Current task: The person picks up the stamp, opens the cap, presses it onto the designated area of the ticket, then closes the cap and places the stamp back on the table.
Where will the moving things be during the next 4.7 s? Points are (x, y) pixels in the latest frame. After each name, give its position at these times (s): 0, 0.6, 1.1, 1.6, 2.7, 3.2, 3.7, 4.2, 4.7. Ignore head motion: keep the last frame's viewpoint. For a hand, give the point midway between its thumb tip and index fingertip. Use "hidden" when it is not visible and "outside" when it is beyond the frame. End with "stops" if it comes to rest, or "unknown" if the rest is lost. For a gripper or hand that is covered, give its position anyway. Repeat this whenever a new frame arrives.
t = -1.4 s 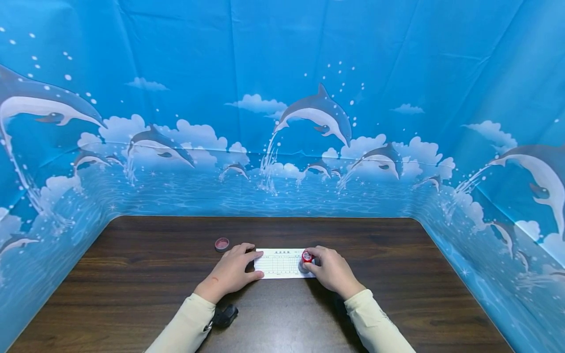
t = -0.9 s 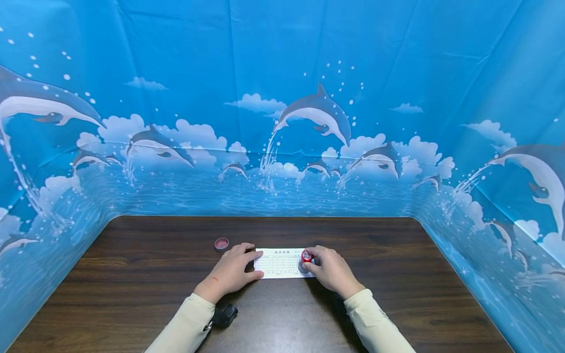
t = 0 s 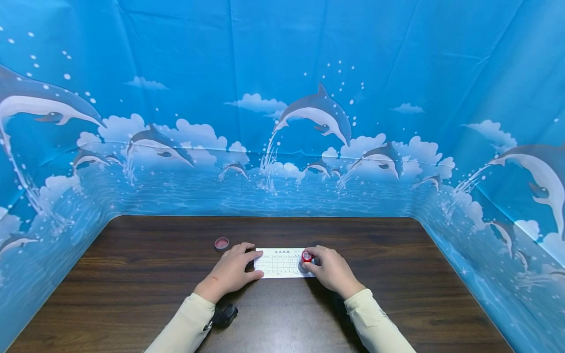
red and grey stamp: (305, 260) (305, 260) (305, 260) (305, 260) (306, 260) (306, 259) (305, 260) (305, 259) (313, 250)

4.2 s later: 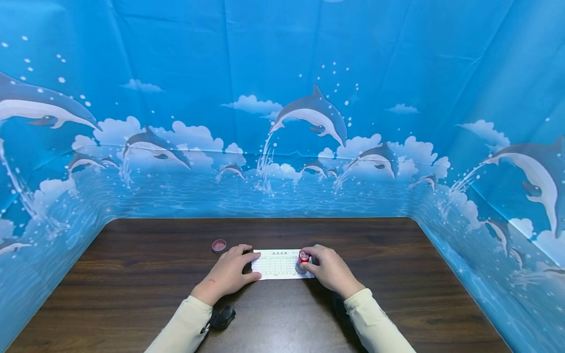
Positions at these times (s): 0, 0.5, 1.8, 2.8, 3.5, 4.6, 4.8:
red and grey stamp: (303, 260) (310, 250) (325, 240) (318, 241) (318, 241) (313, 243) (313, 243)
left hand: (254, 265) (254, 265) (254, 265) (252, 261) (217, 246) stops
right hand: (294, 261) (302, 252) (323, 240) (317, 244) (316, 242) (312, 245) (311, 245)

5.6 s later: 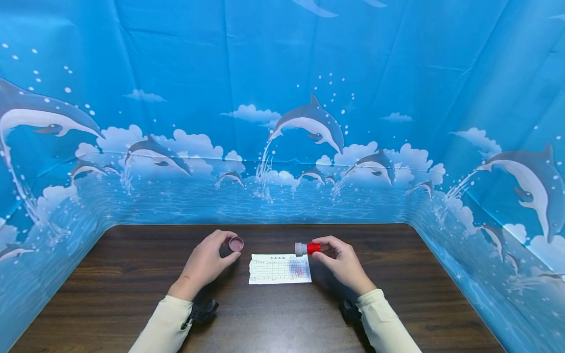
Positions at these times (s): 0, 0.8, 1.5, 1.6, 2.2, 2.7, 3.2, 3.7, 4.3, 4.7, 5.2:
red and grey stamp: (307, 249) (304, 251) (302, 250) (301, 251) (299, 248) (292, 249) (285, 250) (283, 252) stops
round translucent stamp cap: (236, 243) (243, 246) (249, 249) (250, 250) (256, 249) (260, 249) (262, 248) (264, 252) stops
left hand: (231, 246) (241, 245) (246, 252) (247, 252) (252, 252) (257, 252) (258, 251) (260, 254) (262, 255) stops
right hand: (305, 250) (304, 251) (301, 252) (300, 252) (297, 251) (291, 252) (283, 252) (281, 255) (281, 254) (280, 256) (278, 258)

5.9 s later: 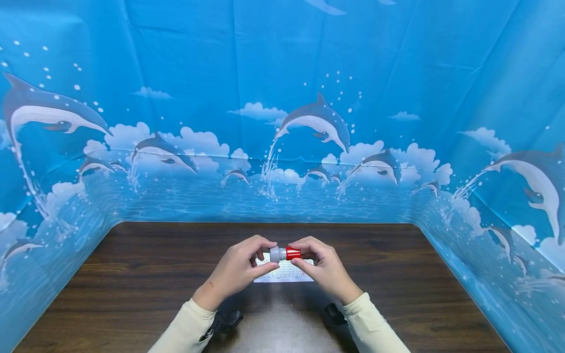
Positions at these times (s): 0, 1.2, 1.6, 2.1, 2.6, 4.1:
red and grey stamp: (287, 253) (318, 240) (328, 241) (333, 244) (333, 247) hidden
round translucent stamp cap: (275, 254) (308, 241) (321, 247) (328, 249) (329, 255) hidden
left hand: (271, 257) (257, 262) (256, 268) unknown
right hand: (284, 257) (315, 239) (322, 238) (326, 240) (326, 243) unknown

